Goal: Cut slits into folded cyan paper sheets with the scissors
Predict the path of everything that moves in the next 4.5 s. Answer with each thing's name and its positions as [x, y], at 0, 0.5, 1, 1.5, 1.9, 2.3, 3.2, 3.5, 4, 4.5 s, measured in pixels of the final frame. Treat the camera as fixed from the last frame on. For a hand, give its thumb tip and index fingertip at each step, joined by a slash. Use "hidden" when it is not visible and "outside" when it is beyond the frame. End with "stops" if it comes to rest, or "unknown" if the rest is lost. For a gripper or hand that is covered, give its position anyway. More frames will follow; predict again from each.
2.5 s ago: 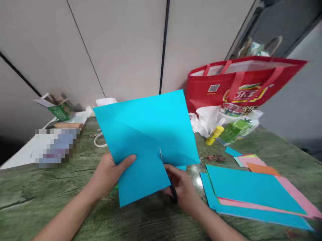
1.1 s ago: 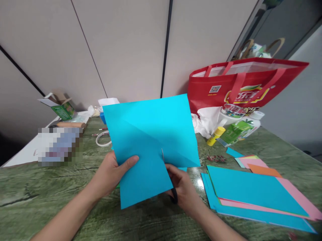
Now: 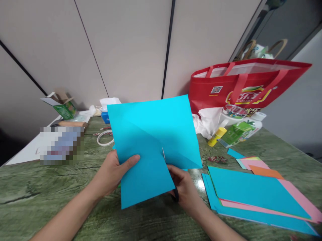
cyan paper sheet: [141, 155] [141, 155] [139, 155] [140, 161] [140, 162] [140, 162] [140, 162] stops
cyan paper sheet with diagonal crease: [179, 134] [179, 133] [170, 145] [171, 145] [171, 146] stops
left hand: [137, 155]/[135, 138] [137, 155]/[136, 139] [135, 151]/[136, 143] [137, 153]/[139, 143] [137, 153]/[139, 144] stops

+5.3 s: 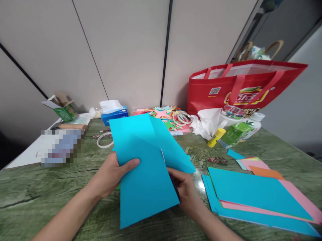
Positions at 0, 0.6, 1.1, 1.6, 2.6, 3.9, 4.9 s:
cyan paper sheet: [142, 167] [145, 171] stops
left hand: [139, 159]/[140, 147] [143, 162]/[143, 151] [142, 162]/[143, 153] [142, 164]/[145, 156] stops

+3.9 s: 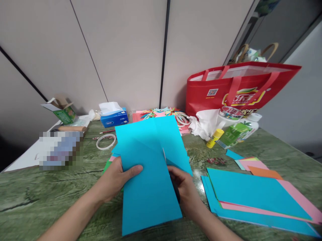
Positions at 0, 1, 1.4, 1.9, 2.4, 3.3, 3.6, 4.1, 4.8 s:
black-handled scissors: [172, 177] [172, 179] [172, 179] [168, 183] stops
cyan paper sheet: [145, 173] [146, 174] [146, 174] [143, 180] [142, 183] stops
cyan paper sheet with diagonal crease: [175, 144] [173, 143] [173, 143] [169, 148] [172, 149] [172, 149] [172, 149] [171, 149] [174, 148]
right hand: [159, 184]/[158, 171] [158, 185]/[158, 171] [159, 184]/[158, 170] [155, 191]/[153, 179] [154, 191]/[152, 175] [155, 190]/[152, 176] [156, 191]/[153, 175] [156, 189]/[153, 177] [156, 191]/[154, 173]

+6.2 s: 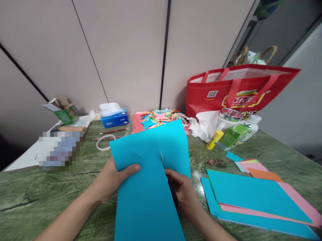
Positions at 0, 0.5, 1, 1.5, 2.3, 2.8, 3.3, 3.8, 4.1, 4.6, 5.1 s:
black-handled scissors: [170, 183] [169, 183] [170, 183] [171, 183] [172, 184] [172, 183] [172, 182] [172, 182] [172, 181] [173, 177] [187, 162]
cyan paper sheet: [144, 187] [144, 187] [146, 188] [148, 186] [149, 187] [149, 186] [149, 186] [149, 186] [148, 186] [143, 186] [127, 180]
cyan paper sheet with diagonal crease: [175, 149] [174, 149] [176, 149] [175, 149] [176, 148] [177, 148] [176, 147] [171, 150] [173, 152] [179, 160] [175, 169]
left hand: [139, 162]/[134, 145] [138, 163]/[136, 147] [142, 165]/[136, 148] [140, 165]/[142, 152] [140, 163]/[138, 147] [139, 163]/[137, 146] [139, 166]/[138, 149] [140, 165]/[139, 149] [140, 165]/[141, 153] [139, 163]/[142, 155] [126, 152]/[118, 134]
right hand: [156, 189]/[155, 174] [156, 189]/[153, 173] [158, 187]/[156, 173] [158, 188]/[156, 173] [156, 191]/[156, 172] [157, 190]/[157, 173] [157, 188]/[157, 172] [157, 188]/[154, 173] [160, 183]/[156, 177] [163, 177]/[162, 171] [182, 161]/[186, 152]

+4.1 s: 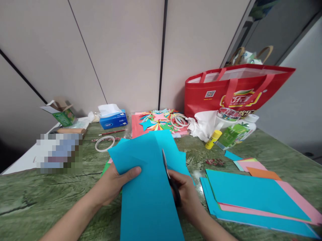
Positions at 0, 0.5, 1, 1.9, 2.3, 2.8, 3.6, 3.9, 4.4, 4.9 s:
black-handled scissors: [171, 181] [171, 178] [187, 162] [187, 163] [192, 160] [187, 165] [189, 164] [187, 173] [171, 181] [169, 194]
cyan paper sheet: [146, 187] [141, 188] [125, 181] [103, 211] stops
cyan paper sheet with diagonal crease: [171, 153] [177, 161] [174, 170] [161, 172] [148, 195] [140, 200] [146, 158] [141, 164] [123, 157] [131, 167]
left hand: [139, 166]/[140, 154] [137, 164]/[141, 156] [124, 153]/[116, 135] [144, 166]/[142, 156] [139, 175]/[143, 166] [126, 181]/[137, 173] [125, 155]/[128, 145] [142, 206]/[150, 174] [123, 154]/[120, 140] [129, 161]/[128, 151]
right hand: [158, 184]/[154, 178] [162, 178]/[161, 172] [181, 162]/[185, 152] [177, 162]/[184, 152] [186, 155]/[187, 149] [177, 164]/[180, 157] [176, 163]/[181, 161] [173, 168]/[181, 169] [164, 185]/[158, 177] [159, 211]/[149, 186]

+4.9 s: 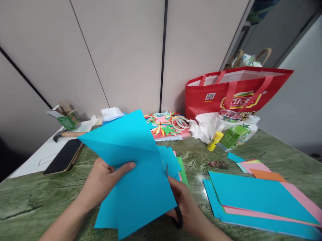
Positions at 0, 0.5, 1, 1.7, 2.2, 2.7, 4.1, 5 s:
black-handled scissors: [173, 195] [173, 194] [174, 193] [183, 177] [176, 180] [177, 181] [177, 183] [186, 174]
cyan paper sheet with diagonal crease: [135, 169] [136, 170] [140, 172] [141, 173] [148, 181] [149, 181] [150, 196] [148, 194]
left hand: [133, 163]/[131, 154] [135, 166]/[133, 162] [138, 168]/[136, 164] [139, 166]/[139, 165] [100, 146]/[92, 150] [101, 142]/[101, 150] [145, 194]/[139, 184] [143, 189]/[136, 181]
right hand: [164, 212]/[153, 188] [159, 203]/[157, 190] [157, 199]/[154, 184] [172, 174]/[171, 177] [163, 183]/[166, 176] [163, 181]/[167, 176] [165, 179]/[171, 167] [174, 176]/[174, 158]

